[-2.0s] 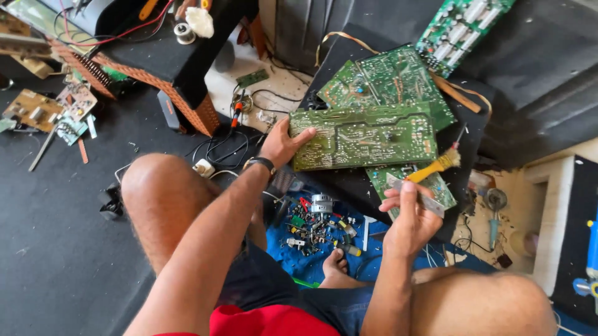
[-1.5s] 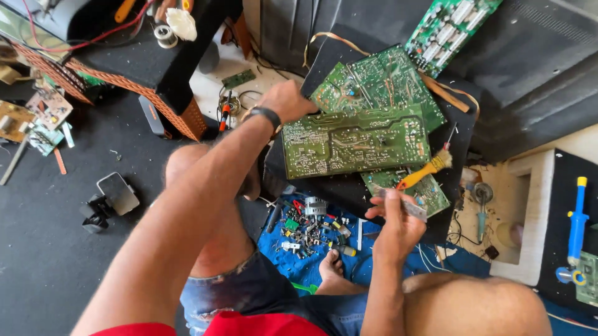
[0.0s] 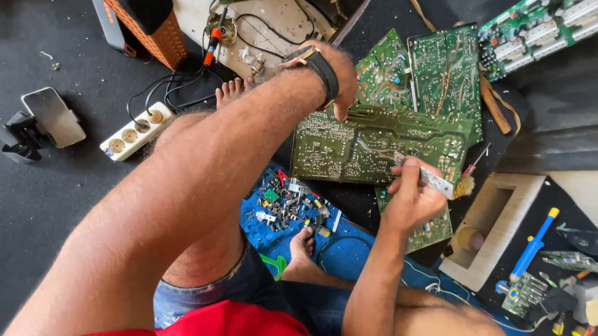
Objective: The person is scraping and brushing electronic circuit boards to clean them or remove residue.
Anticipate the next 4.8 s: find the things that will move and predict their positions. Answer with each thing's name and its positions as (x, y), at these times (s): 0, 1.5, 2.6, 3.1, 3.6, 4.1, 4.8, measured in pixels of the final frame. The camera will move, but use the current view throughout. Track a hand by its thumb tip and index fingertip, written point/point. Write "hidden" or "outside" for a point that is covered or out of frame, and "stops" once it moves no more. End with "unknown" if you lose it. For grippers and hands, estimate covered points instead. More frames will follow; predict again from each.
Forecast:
metal cutter blade: (424, 175) (408, 169) (411, 168) (410, 167) (414, 167) stops
right hand: (413, 161)/(408, 158) (394, 158)/(393, 156) (399, 156)/(396, 156) (399, 156)/(396, 157) (404, 156)/(399, 157) (401, 155)/(397, 157) (406, 156)/(401, 156)

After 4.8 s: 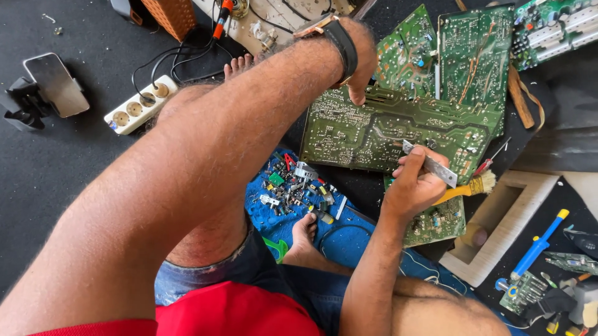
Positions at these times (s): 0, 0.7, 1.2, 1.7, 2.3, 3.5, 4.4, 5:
metal cutter blade: (430, 163) (429, 162) (426, 161) (431, 163) (426, 162) (424, 163) (400, 152) (400, 152)
right hand: (422, 151)/(415, 150) (420, 149)/(414, 150) (416, 149)/(410, 150) (422, 150)/(415, 149) (414, 149)/(411, 149) (412, 152)/(410, 148) (390, 145)/(390, 139) (387, 145)/(387, 140)

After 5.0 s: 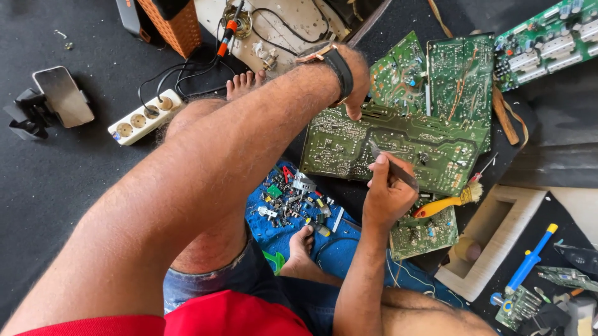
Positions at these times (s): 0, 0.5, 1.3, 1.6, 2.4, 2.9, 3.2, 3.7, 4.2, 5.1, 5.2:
metal cutter blade: (393, 166) (393, 166) (393, 165) (392, 164) (506, 234) (434, 183) (432, 177) (423, 182) stops
left hand: (352, 123)/(347, 97) (350, 123)/(347, 95) (350, 123)/(347, 95) (350, 123)/(347, 95) (352, 123)/(353, 96) (351, 124)/(351, 96) (351, 126)/(351, 99) (374, 126)/(352, 99) (370, 130)/(347, 109) stops
right hand: (381, 159)/(381, 155) (381, 157)/(382, 154) (381, 157)/(381, 154) (380, 155)/(381, 153) (518, 236)/(504, 220) (425, 173)/(419, 167) (420, 166)/(419, 160) (417, 173)/(413, 166) (425, 174)/(418, 167) stops

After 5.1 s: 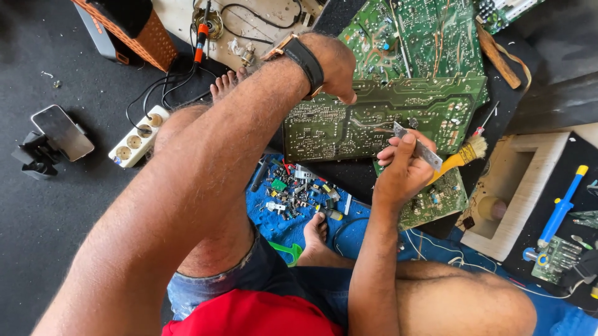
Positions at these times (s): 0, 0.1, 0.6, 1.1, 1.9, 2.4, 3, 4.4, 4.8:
long olive-green circuit board: (381, 119) (382, 119) (381, 120) (382, 120) (382, 120) (382, 120) (384, 120) (372, 131) (384, 123)
metal cutter blade: (418, 147) (418, 146) (419, 146) (416, 146) (410, 146) (410, 146) (403, 146) (468, 181) (482, 186)
left hand: (350, 102)/(325, 90) (349, 101)/(324, 91) (350, 101)/(325, 91) (352, 104)/(328, 91) (351, 105)/(330, 92) (352, 103)/(331, 89) (352, 105)/(332, 90) (347, 112)/(325, 93) (356, 103)/(339, 82)
right hand: (411, 137)/(406, 131) (411, 137)/(405, 132) (411, 137)/(406, 131) (407, 137)/(401, 134) (399, 137)/(396, 134) (398, 138)/(396, 136) (389, 138)/(387, 135) (478, 170)/(477, 150) (470, 182)/(493, 163)

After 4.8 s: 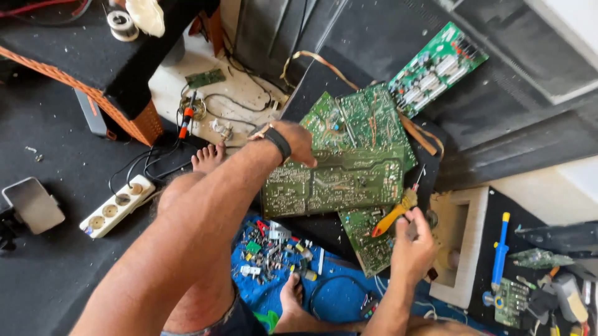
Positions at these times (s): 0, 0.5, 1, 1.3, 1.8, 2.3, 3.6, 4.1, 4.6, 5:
metal cutter blade: (412, 227) (421, 229) (423, 244) (396, 233) (353, 233) (294, 253) (331, 241) (307, 248) (271, 262) (305, 243)
yellow-handled paintbrush: (395, 214) (405, 214) (395, 216) (376, 213) (339, 203) (278, 212) (325, 205) (301, 210) (268, 227) (314, 209)
left hand: (312, 168)/(299, 154) (314, 170)/(301, 156) (313, 170)/(301, 164) (315, 172)/(302, 167) (310, 171)/(297, 161) (303, 172)/(291, 163) (301, 172)/(291, 162) (298, 170)/(290, 165) (303, 172)/(292, 162) (298, 171)/(291, 161)
right hand: (403, 224)/(416, 209) (409, 233)/(424, 209) (398, 232)/(418, 222) (377, 217)/(391, 207) (340, 220)/(341, 207) (277, 244)/(269, 226) (320, 223)/(323, 210) (298, 234)/(298, 220) (262, 252)/(258, 229) (304, 228)/(306, 210)

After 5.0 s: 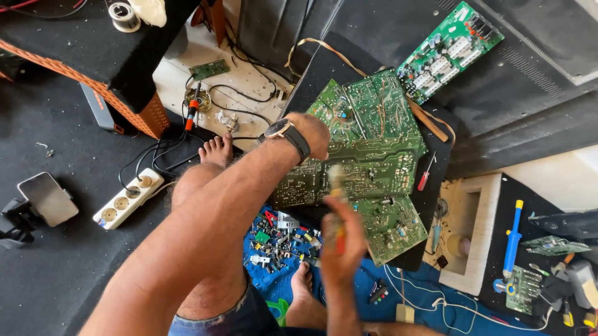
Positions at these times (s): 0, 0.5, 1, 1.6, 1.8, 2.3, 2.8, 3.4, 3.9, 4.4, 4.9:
long olive-green circuit board: (348, 171) (346, 173) (349, 172) (351, 172) (352, 174) (354, 169) (361, 165) (412, 150) (464, 135) (468, 141) (381, 167)
metal cutter blade: (330, 233) (368, 225) (384, 253) (403, 228) (406, 233) (414, 239) (419, 243) (442, 246) (429, 239) (431, 237) (404, 241)
yellow-handled paintbrush: (337, 198) (374, 194) (380, 226) (402, 220) stops
left hand: (319, 158)/(310, 149) (323, 160)/(312, 149) (322, 157)/(313, 149) (332, 157)/(315, 146) (340, 159)/(320, 145) (348, 132)/(332, 139) (351, 128)/(333, 133) (372, 113)/(353, 127) (391, 100)/(375, 115) (393, 105)/(376, 120) (352, 131)/(334, 135)
right hand: (328, 218)/(331, 200) (364, 211)/(371, 193) (377, 247)/(388, 225) (399, 243)/(418, 220) (412, 244)/(427, 226) (426, 246)/(433, 230) (421, 252)/(436, 232) (439, 252)/(434, 238) (420, 244)/(412, 233) (422, 242)/(413, 229) (400, 240)/(396, 231)

